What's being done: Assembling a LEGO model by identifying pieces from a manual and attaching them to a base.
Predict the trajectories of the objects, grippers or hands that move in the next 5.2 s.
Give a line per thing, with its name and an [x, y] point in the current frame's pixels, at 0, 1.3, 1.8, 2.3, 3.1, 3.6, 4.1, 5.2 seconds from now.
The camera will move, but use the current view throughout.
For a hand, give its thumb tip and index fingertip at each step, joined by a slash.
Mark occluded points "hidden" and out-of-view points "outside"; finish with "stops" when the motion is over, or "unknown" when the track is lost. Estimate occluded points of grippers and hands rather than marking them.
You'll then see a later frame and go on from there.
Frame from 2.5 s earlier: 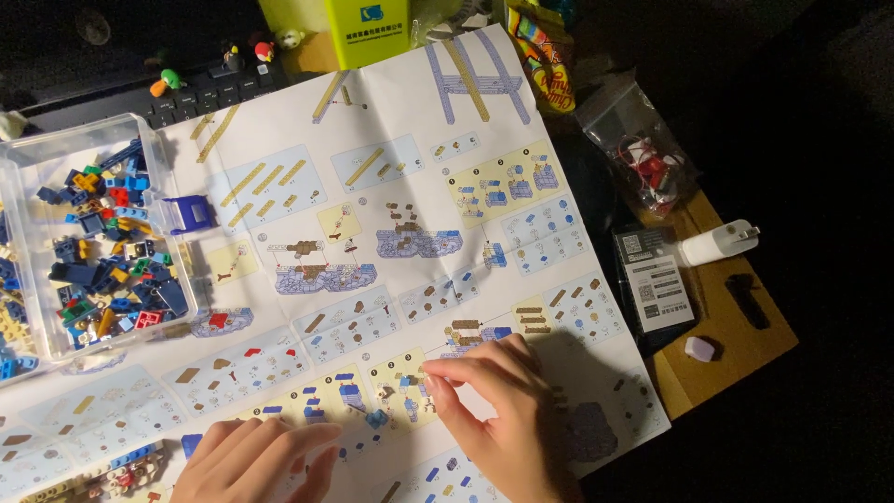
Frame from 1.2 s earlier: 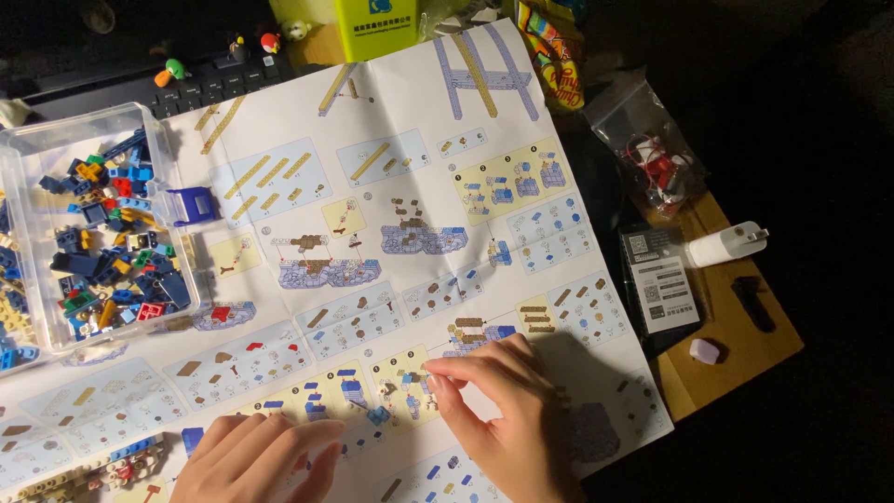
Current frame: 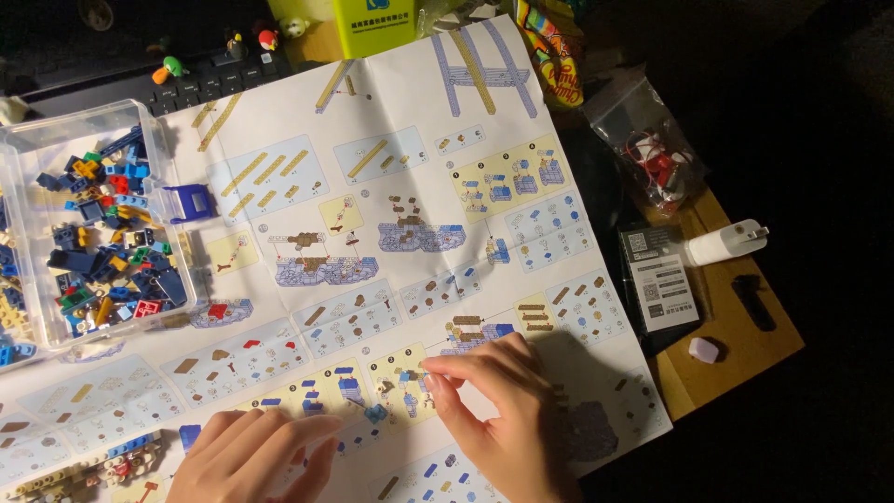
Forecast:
small blue round LEGO piece: hidden hidden hidden hidden hidden [434, 348] [426, 368] [436, 365]
left hand: [318, 431]/[336, 436] [321, 432]/[337, 436] [324, 433]/[336, 435] [321, 433]/[335, 435] [322, 432]/[338, 430] [327, 433]/[334, 427] [324, 434]/[333, 428] [330, 436]/[345, 418]
right hand: [431, 376]/[426, 371] [434, 374]/[427, 372] [431, 375]/[425, 374] [432, 376]/[425, 374] [437, 372]/[428, 363] [451, 370]/[436, 346] [435, 375]/[428, 362] [442, 378]/[441, 362]

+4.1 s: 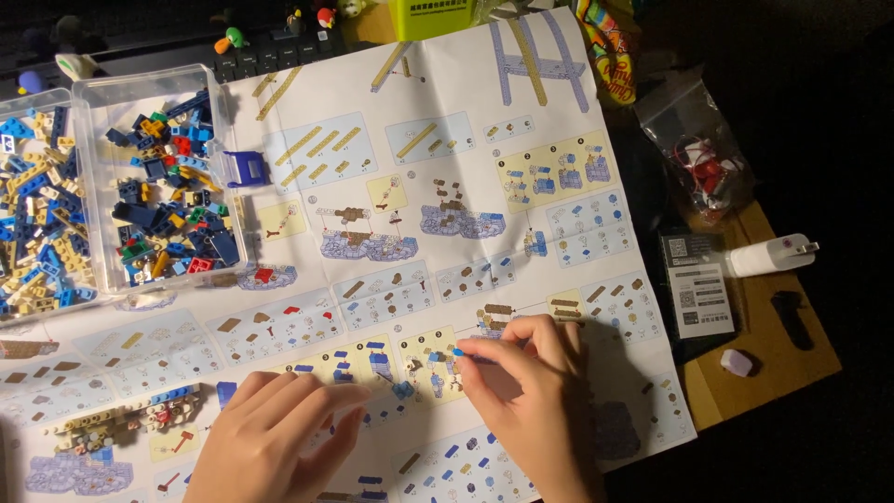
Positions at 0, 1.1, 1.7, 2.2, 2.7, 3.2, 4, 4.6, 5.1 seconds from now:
small blue round LEGO piece: [458, 352] [472, 349] [226, 501] hidden hidden hidden hidden hidden hidden
left hand: [354, 406]/[364, 400] [360, 408]/[375, 392] outside/[246, 462] outside outside outside outside/[362, 489] [395, 411]/[355, 377] [391, 414]/[364, 362]
right hand: [466, 359]/[460, 346] [477, 361]/[478, 346] outside outside outside outside [464, 429]/[462, 406] [455, 377]/[454, 347] [446, 359]/[446, 348]

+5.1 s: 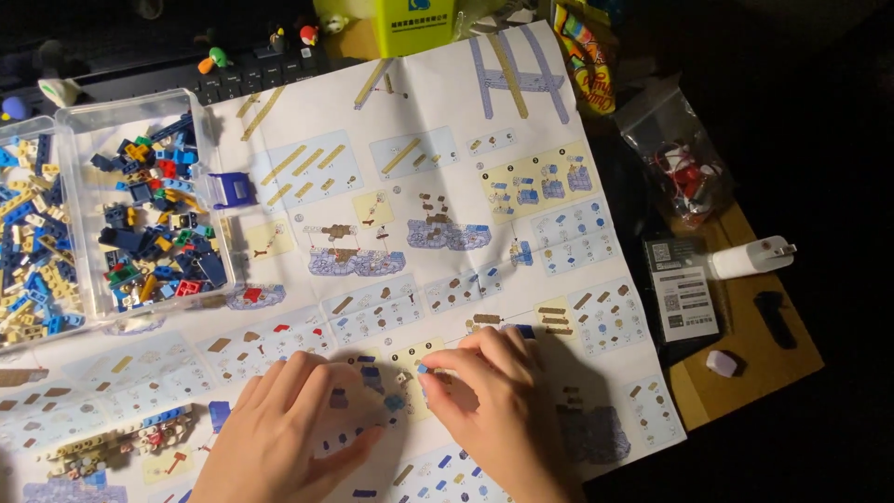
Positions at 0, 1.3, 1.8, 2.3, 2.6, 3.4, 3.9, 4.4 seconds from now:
left hand: [377, 431]/[349, 381] [367, 456]/[340, 390] [368, 428]/[346, 406] [366, 423]/[357, 410] [369, 418]/[355, 414] [319, 462]/[296, 416] [231, 427]/[205, 398] [248, 419]/[223, 398]
right hand: [428, 376]/[427, 366] [428, 383]/[428, 367] [435, 374]/[432, 373] [422, 377]/[426, 378] [421, 380]/[423, 379] [385, 393]/[369, 384] [190, 223]/[183, 209] [195, 194]/[183, 184]

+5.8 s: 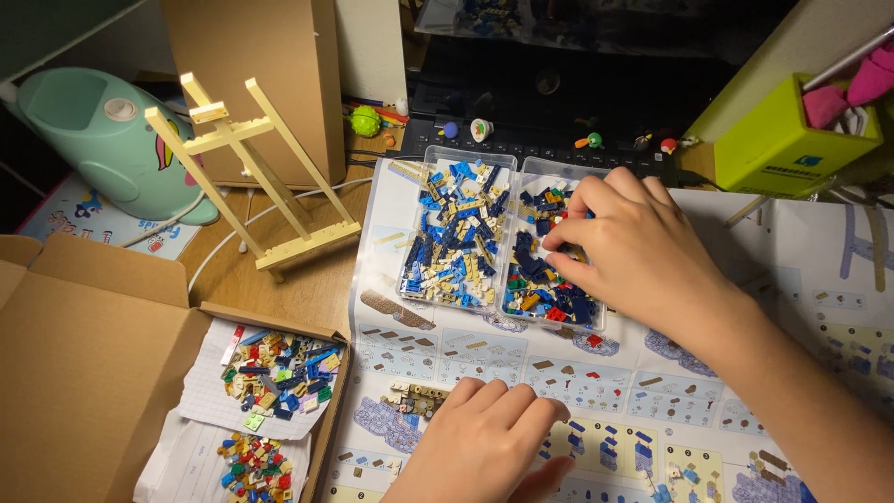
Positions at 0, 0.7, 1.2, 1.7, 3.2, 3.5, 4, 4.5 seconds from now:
small white LEGO piece: [543, 251] [719, 348] [683, 502] hidden hidden hidden hidden hidden
left hand: [571, 454]/[551, 423] [571, 474]/[558, 441] [554, 465]/[556, 439] [538, 443]/[547, 447] [576, 446]/[572, 446] [575, 447]/[565, 427] [563, 454]/[555, 407] [578, 449]/[564, 409]
right hand: [551, 258]/[554, 242] [711, 363]/[714, 347] outside outside/[727, 502] [742, 483]/[787, 403] [640, 456]/[650, 356] [648, 313]/[617, 278] [635, 283]/[596, 273]

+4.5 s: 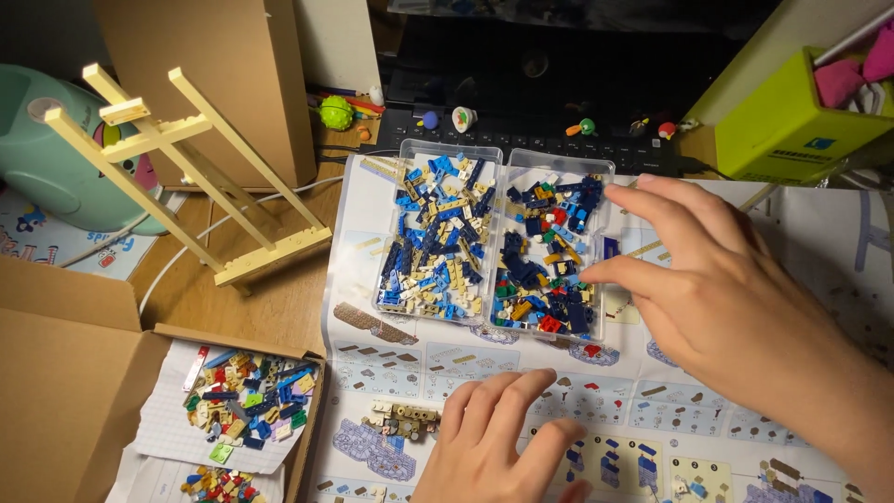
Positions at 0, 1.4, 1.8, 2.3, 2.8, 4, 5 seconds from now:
light blue 1x1 LEGO brick: [573, 279] hidden hidden [567, 279] [529, 409] stops
left hand: [585, 475]/[568, 430] [592, 478]/[575, 440] [583, 471]/[569, 414] [460, 373]/[535, 343] [477, 362]/[556, 361] [467, 355]/[553, 352] [470, 363]/[552, 354]
right hand: [644, 288]/[599, 277] [572, 271]/[590, 267] [578, 269]/[595, 264] [570, 280]/[581, 278] [591, 324]/[585, 317] [576, 239]/[588, 245] [583, 241]/[590, 246]

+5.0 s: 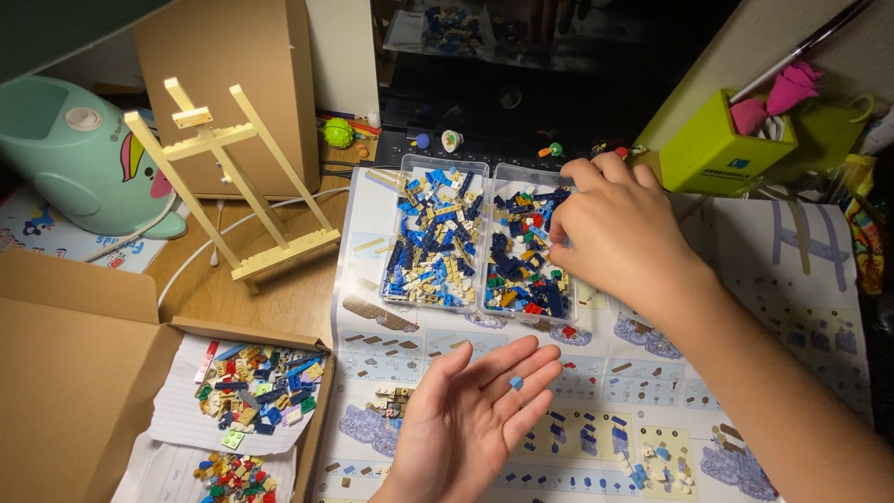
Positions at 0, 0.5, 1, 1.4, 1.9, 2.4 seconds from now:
light blue 1x1 LEGO brick: [550, 245] [738, 316] hidden hidden hidden hidden
left hand: [468, 346]/[536, 340] [526, 381]/[543, 346] outside/[648, 457] outside outside/[664, 498] outside/[671, 492]
right hand: [558, 245]/[564, 249] [737, 331]/[740, 322] outside outside outside outside

